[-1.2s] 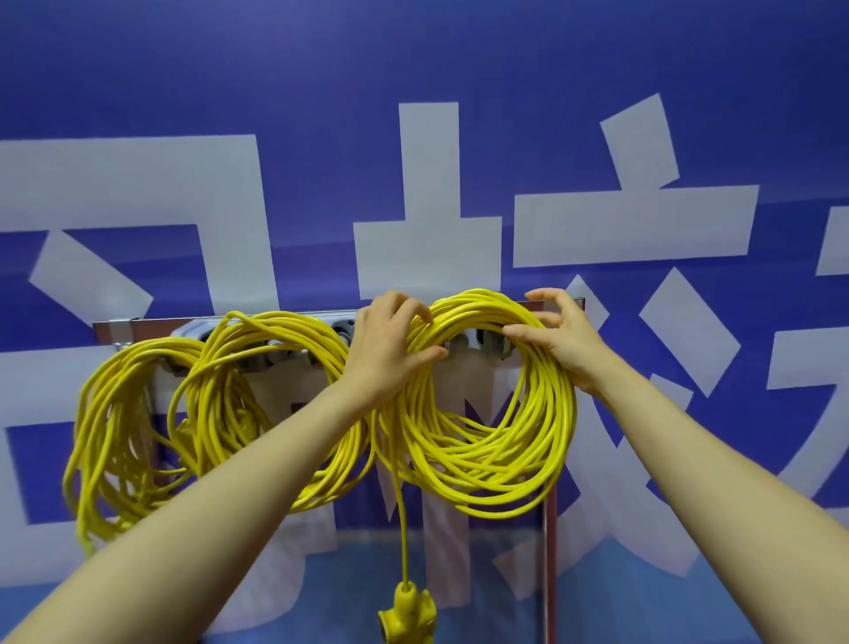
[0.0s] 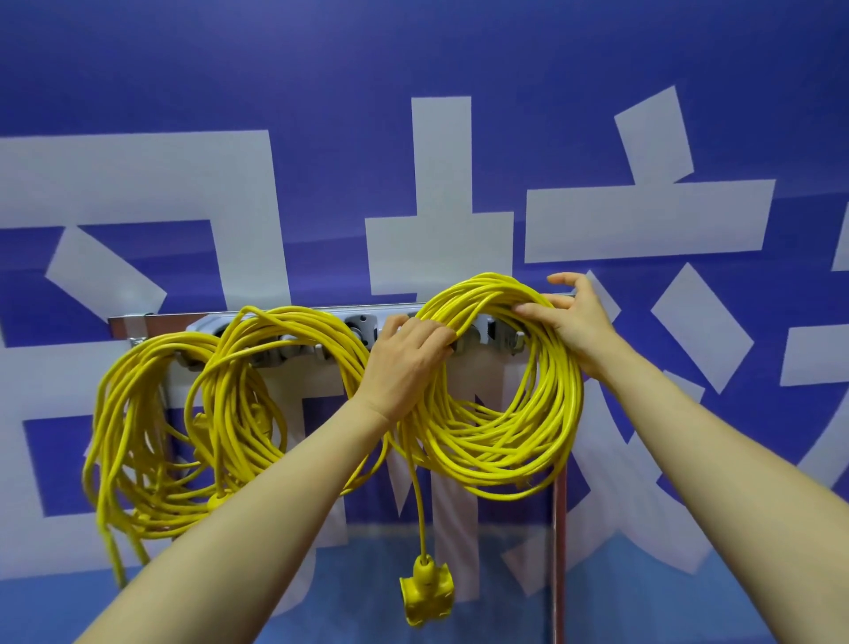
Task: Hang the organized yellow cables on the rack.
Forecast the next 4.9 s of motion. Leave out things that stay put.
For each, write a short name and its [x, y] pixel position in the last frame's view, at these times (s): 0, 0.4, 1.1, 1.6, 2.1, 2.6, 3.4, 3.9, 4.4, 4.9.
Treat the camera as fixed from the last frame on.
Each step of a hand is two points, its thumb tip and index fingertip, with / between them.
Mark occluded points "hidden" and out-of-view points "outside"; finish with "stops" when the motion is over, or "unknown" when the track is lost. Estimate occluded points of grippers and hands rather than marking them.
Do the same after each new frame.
left hand: [449, 339]/[449, 332] [450, 351]/[443, 346] [445, 353]/[461, 322] [442, 351]/[461, 326] [447, 342]/[452, 325] [446, 341]/[458, 327] [453, 342]/[490, 313] [451, 332]/[480, 322] [461, 343]/[445, 306] [459, 334]/[439, 311]
right hand: [516, 306]/[545, 278] [520, 317]/[544, 286] [527, 341]/[533, 295] [525, 348]/[533, 314] [525, 331]/[534, 297] [527, 336]/[534, 301] [527, 334]/[539, 291] [528, 343]/[549, 293] [528, 353]/[549, 297] [516, 333]/[528, 301]

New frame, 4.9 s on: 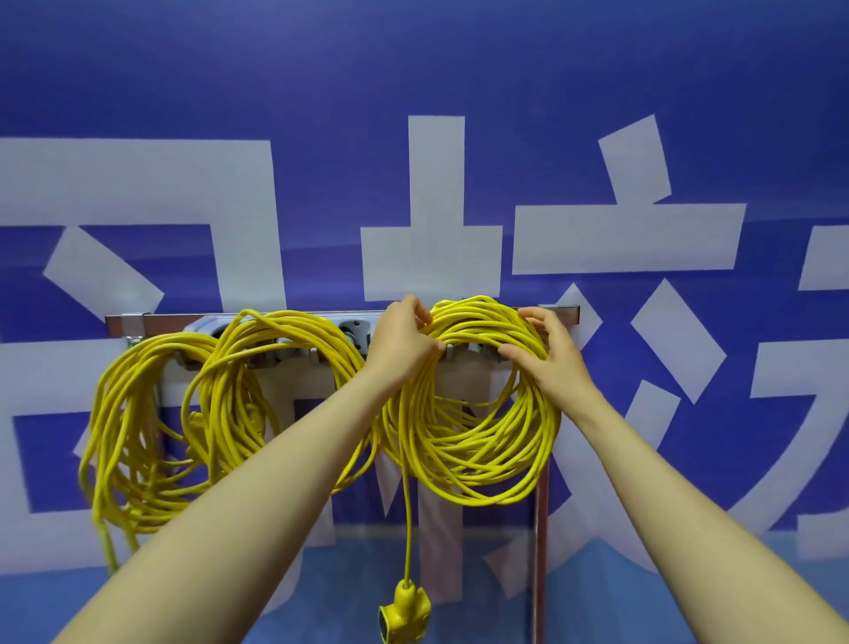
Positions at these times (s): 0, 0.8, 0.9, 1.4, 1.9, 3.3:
left hand: [448, 341]/[429, 318] [442, 345]/[431, 321] [441, 347]/[430, 330] [442, 341]/[439, 338] [443, 334]/[443, 334] [432, 360]/[433, 338]
right hand: [502, 342]/[514, 311] [497, 365]/[517, 310] [498, 367]/[516, 313] [510, 347]/[524, 323] [510, 335]/[519, 318] [514, 372]/[529, 320]

